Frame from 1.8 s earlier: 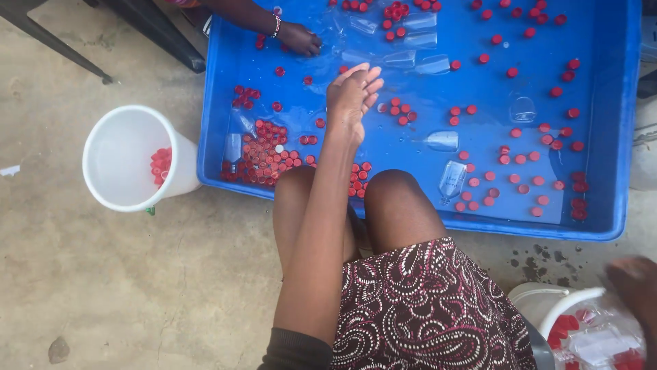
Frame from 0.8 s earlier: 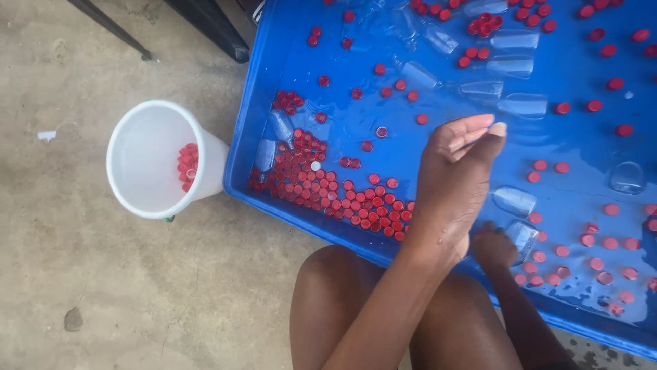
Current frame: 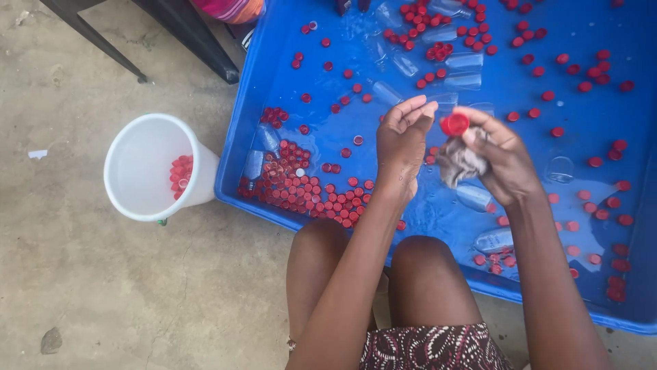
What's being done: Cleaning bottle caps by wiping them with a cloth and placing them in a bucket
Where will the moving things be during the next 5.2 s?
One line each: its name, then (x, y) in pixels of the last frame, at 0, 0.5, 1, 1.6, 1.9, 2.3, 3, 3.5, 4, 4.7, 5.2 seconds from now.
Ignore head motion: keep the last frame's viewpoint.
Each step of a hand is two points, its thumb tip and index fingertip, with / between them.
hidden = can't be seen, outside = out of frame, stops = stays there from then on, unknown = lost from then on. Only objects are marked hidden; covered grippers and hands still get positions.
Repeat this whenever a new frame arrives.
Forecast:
grey-white cloth: (461, 160) (494, 144) (486, 132) (498, 115) (522, 115) (531, 114) (492, 115) (500, 110) (503, 113) (515, 113) (511, 116)
red bottle cap: (455, 124) (439, 109) (478, 126) hidden hidden hidden (450, 131) (453, 125) (459, 126) stops
left hand: (432, 109)/(426, 96) (415, 96)/(449, 103) (490, 128)/(498, 115) (468, 154)/(480, 141) (476, 131)/(483, 125) (482, 122)/(487, 122) (441, 116)/(446, 120) (442, 112)/(449, 114) (449, 112)/(454, 112) (468, 114)/(478, 105) (437, 104)/(461, 104)
right hand: (464, 136)/(458, 111) (481, 111)/(481, 95) (511, 108)/(484, 110) (493, 83)/(507, 110) (526, 86)/(534, 111) (533, 84)/(542, 106) (481, 97)/(485, 116) (490, 92)/(493, 114) (489, 92)/(493, 114) (506, 90)/(502, 108) (499, 90)/(495, 107)

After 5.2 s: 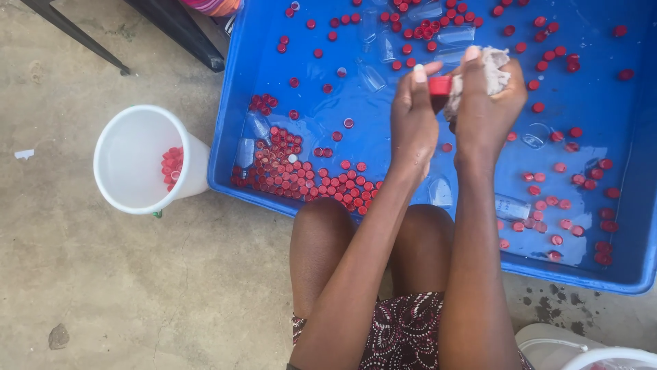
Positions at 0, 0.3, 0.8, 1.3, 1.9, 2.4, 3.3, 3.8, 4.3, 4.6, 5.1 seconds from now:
grey-white cloth: (487, 75) (460, 72) (464, 81) (405, 106) (461, 219) (452, 220) (466, 110) (489, 53) (446, 101) (447, 99) (415, 89)
red bottle cap: (439, 86) (426, 76) (408, 88) (385, 91) hidden hidden (439, 99) (396, 80) (431, 87) (438, 84) hidden
left hand: (416, 68)/(440, 68) (399, 64)/(429, 79) (396, 71)/(410, 68) (374, 85)/(369, 86) (400, 77)/(395, 76) (399, 76)/(396, 75) (419, 90)/(434, 101) (373, 70)/(408, 67) (417, 77)/(432, 76) (426, 77)/(433, 66) (399, 100)/(402, 86)
right hand: (474, 50)/(471, 68) (445, 56)/(453, 68) (455, 60)/(460, 61) (389, 103)/(385, 91) (456, 208)/(463, 218) (448, 212)/(459, 218) (450, 115)/(443, 107) (503, 14)/(493, 20) (465, 73)/(447, 77) (451, 74)/(445, 76) (400, 97)/(411, 75)

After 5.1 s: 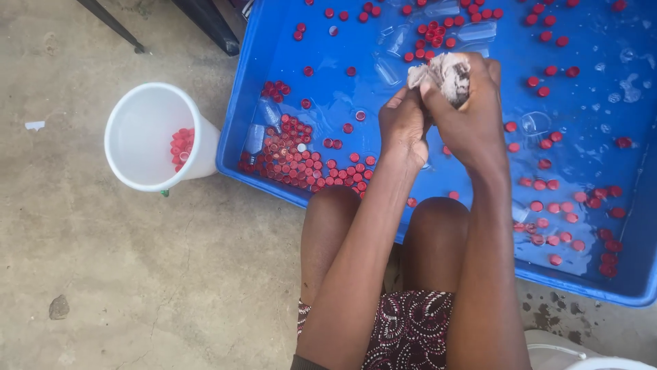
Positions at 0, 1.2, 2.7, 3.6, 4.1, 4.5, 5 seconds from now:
grey-white cloth: (445, 77) (486, 81) (485, 81) (494, 83) (483, 76) (483, 80) (464, 107)
red bottle cap: hidden (442, 69) (459, 77) (470, 80) (456, 82) (457, 81) (461, 64)
left hand: (423, 90)/(428, 77) (430, 59)/(445, 49) (457, 67)/(460, 61) (469, 71)/(470, 62) (456, 66)/(456, 73) (456, 71)/(457, 67) (474, 69)/(471, 57)
right hand: (429, 84)/(442, 62) (467, 81)/(480, 64) (458, 71)/(469, 82) (463, 72)/(478, 86) (460, 82)/(468, 73) (455, 75)/(471, 88) (463, 84)/(459, 83)

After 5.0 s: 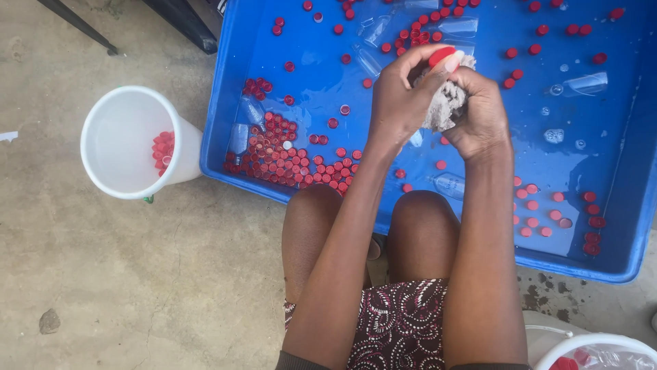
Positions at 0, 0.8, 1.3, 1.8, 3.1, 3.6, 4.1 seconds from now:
grey-white cloth: (448, 101) (457, 214) (463, 121) (496, 71) hidden hidden hidden
red bottle cap: (442, 58) (414, 65) (398, 92) hidden hidden hidden hidden
left hand: (455, 63)/(452, 49) (403, 46)/(412, 43) (391, 82)/(396, 81) (445, 100)/(456, 102) (450, 71)/(437, 75) (430, 69)/(421, 73) (429, 67)/(421, 69)
right hand: (446, 77)/(442, 76) (447, 206)/(465, 207) (444, 118)/(448, 105) (460, 55)/(468, 74) unknown

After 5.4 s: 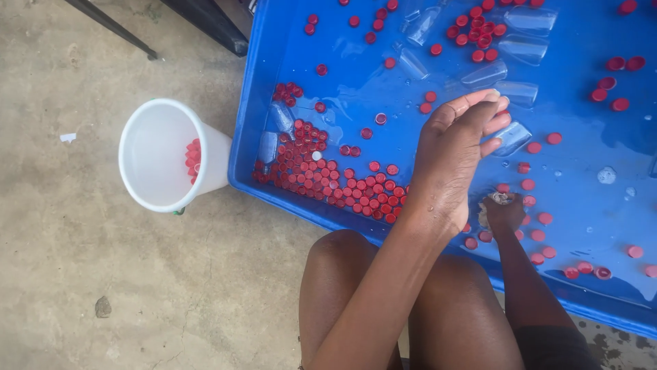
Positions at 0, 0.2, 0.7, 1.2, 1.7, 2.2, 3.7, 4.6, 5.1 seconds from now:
grey-white cloth: (494, 206) (497, 208) (487, 198) (577, 168) (599, 137) (607, 146) (590, 152) (570, 144) (557, 169)
red bottle cap: hidden hidden (476, 187) (532, 138) (498, 121) (506, 120) (553, 164) (525, 147) (550, 141)
left hand: (500, 100)/(497, 93) (502, 100)/(503, 91) (493, 109)/(495, 97) (503, 108)/(538, 131) (464, 98)/(523, 99) (477, 97)/(521, 99) (563, 121)/(539, 180) (543, 118)/(548, 140) (554, 123)/(576, 107)
right hand: (484, 198)/(503, 195) (488, 199)/(504, 203) (481, 182)/(486, 184) (553, 136)/(563, 135) outside/(640, 114) outside (573, 146)/(590, 151) (545, 137)/(559, 141) (549, 145)/(567, 153)

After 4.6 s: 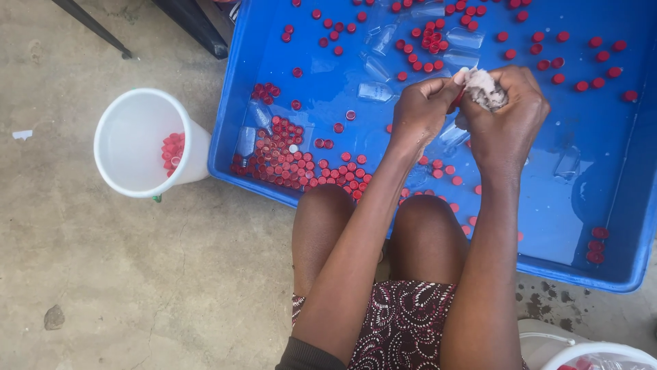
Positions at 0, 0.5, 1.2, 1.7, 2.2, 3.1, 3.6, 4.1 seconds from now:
grey-white cloth: (483, 89) (478, 112) (483, 107) (512, 93) (545, 77) (519, 81) (462, 167) (545, 230)
red bottle cap: (457, 98) (471, 91) (472, 63) (435, 90) (486, 117) (464, 103) (453, 96) (446, 87)
left hand: (465, 73)/(471, 93) (472, 77)/(485, 67) (479, 60)/(482, 42) (454, 96)/(443, 75) (485, 97)/(501, 94) (478, 85)/(484, 94) (455, 75)/(456, 83) (443, 63)/(456, 67)
right hand: (468, 86)/(476, 88) (472, 96)/(483, 100) (494, 84)/(492, 83) (545, 53)/(520, 66) (552, 51)/(527, 81) (517, 49)/(502, 92) (479, 143)/(470, 155) (546, 206)/(550, 224)

